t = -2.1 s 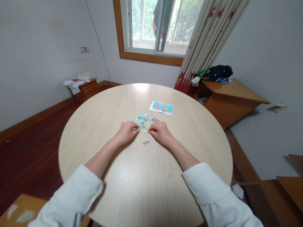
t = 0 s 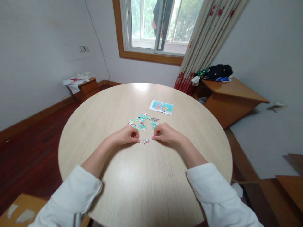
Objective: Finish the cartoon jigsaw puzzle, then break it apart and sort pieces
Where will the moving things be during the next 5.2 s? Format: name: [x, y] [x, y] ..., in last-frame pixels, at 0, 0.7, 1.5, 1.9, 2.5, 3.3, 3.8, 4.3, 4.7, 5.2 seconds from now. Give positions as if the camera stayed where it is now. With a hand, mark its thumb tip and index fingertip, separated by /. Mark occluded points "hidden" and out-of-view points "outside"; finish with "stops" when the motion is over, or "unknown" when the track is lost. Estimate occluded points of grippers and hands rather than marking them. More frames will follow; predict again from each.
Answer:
teal puzzle piece: [139, 139] [140, 140] hidden hidden [142, 141] [144, 145] stops
pink and teal puzzle piece: [153, 138] [152, 139] [153, 139] [153, 142] [154, 149] stops
pink and purple puzzle piece: [148, 141] [148, 141] [149, 142] [149, 142] [154, 135] [154, 144] [154, 144] [154, 144] [154, 144] hidden
left hand: [140, 141]/[135, 141] [139, 142]/[141, 140] [146, 143]/[147, 141] [145, 143]/[146, 141] [142, 141]/[142, 139] [140, 128]/[136, 133] [139, 128]/[135, 132] [136, 126]/[135, 129] [125, 124]/[124, 126] [131, 132]/[127, 132]
right hand: [153, 138]/[155, 140] [153, 140]/[152, 140] [150, 146]/[150, 143] [150, 144]/[149, 142] [154, 135]/[154, 136] [148, 131]/[146, 128] [146, 131]/[145, 133] [149, 132]/[148, 135] [149, 132]/[148, 135] [146, 135]/[145, 138]

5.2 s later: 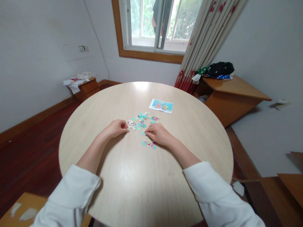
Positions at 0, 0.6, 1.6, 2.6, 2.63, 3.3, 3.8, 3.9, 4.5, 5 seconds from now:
turquoise puzzle piece: [143, 134] [140, 136] [122, 146] stops
pale green puzzle piece: [129, 130] [135, 132] [133, 132] [124, 124] [124, 124] [128, 123] hidden hidden hidden hidden
teal patterned puzzle piece: hidden hidden hidden hidden hidden [148, 126] [141, 138] [142, 138] [147, 140] [148, 141]
left hand: [131, 131]/[127, 131] [136, 133]/[135, 134] [135, 134]/[126, 135] [123, 127]/[118, 129] [123, 127]/[117, 128] [128, 125]/[123, 128] stops
right hand: [146, 133]/[145, 137] [144, 137]/[140, 137] [145, 131]/[142, 131] [146, 130]/[144, 131] [146, 130]/[145, 131] [149, 127]/[145, 125] [142, 138]/[140, 139] [143, 138]/[141, 140] [150, 135]/[145, 139] [148, 131]/[148, 131]

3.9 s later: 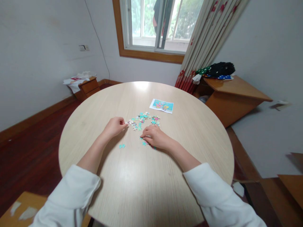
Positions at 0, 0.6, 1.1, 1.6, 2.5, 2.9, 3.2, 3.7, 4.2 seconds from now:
teal patterned puzzle piece: [142, 138] [148, 140] [148, 141] [148, 141] [148, 141] [148, 141] [148, 141] hidden hidden
teal patterned puzzle piece: hidden hidden [149, 130] [148, 132] [153, 141] [153, 141] [153, 141] hidden hidden
turquoise puzzle piece: hidden hidden hidden hidden [154, 122] [154, 122] [147, 133] [146, 134] [122, 150]
left hand: [128, 125]/[123, 127] [128, 124]/[123, 127] [128, 124]/[123, 127] [128, 123]/[123, 127] [133, 126]/[133, 128] [136, 130]/[138, 129] [136, 129]/[137, 129] [130, 121]/[131, 123] [129, 120]/[130, 123]
right hand: [143, 139]/[141, 140] [151, 135]/[145, 139] [148, 131]/[148, 131] [149, 134]/[149, 132] [155, 125]/[154, 122] [156, 124]/[154, 124] [147, 131]/[146, 132] [148, 132]/[146, 135] [141, 133]/[140, 134]

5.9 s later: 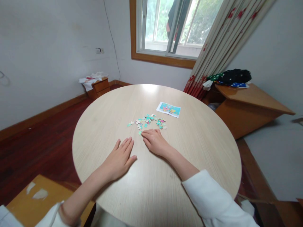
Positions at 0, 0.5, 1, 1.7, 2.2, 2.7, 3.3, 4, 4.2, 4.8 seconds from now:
teal and white puzzle piece: hidden hidden hidden [140, 129] [139, 130] [126, 129] hidden hidden hidden hidden
turquoise puzzle piece: hidden hidden hidden hidden hidden [140, 129] [137, 134] [127, 144] stops
left hand: [136, 157]/[135, 143] [136, 146]/[136, 136] [132, 135]/[130, 127] [128, 130]/[128, 128] [138, 130]/[136, 131] [125, 127]/[125, 129] [130, 140]/[136, 141] [137, 123]/[139, 124] [136, 122]/[138, 124] [135, 133]/[133, 134]
right hand: [144, 139]/[141, 138] [142, 137]/[137, 133] [141, 134]/[139, 134] [143, 130]/[140, 131] [141, 131]/[141, 130] [141, 134]/[139, 134] [142, 134]/[138, 135] [143, 134]/[139, 129] stops

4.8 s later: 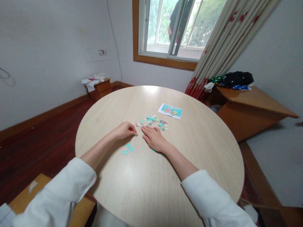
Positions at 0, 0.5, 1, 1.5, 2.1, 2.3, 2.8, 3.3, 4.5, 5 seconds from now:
dark multicolored puzzle piece: [135, 135] [144, 141] [152, 150] stops
yellow puzzle piece: hidden hidden hidden hidden [135, 131] [135, 133] [148, 143] [152, 146] stops
left hand: [136, 134]/[135, 136] [144, 139]/[143, 142] [141, 140]/[145, 141] [139, 126]/[139, 126] [136, 131]/[132, 132] [136, 134]/[132, 135] [146, 142]/[143, 143] [142, 148]/[147, 148] [135, 127]/[134, 125] [134, 126]/[133, 130]
right hand: [143, 136]/[139, 129] [151, 128]/[146, 124] stops

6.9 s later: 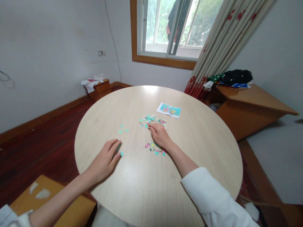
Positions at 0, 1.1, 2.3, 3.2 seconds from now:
turquoise puzzle piece: [121, 154] [116, 158] hidden hidden
left hand: [119, 153]/[122, 142] [119, 138]/[119, 142] [141, 126]/[143, 126] [147, 140]/[143, 140]

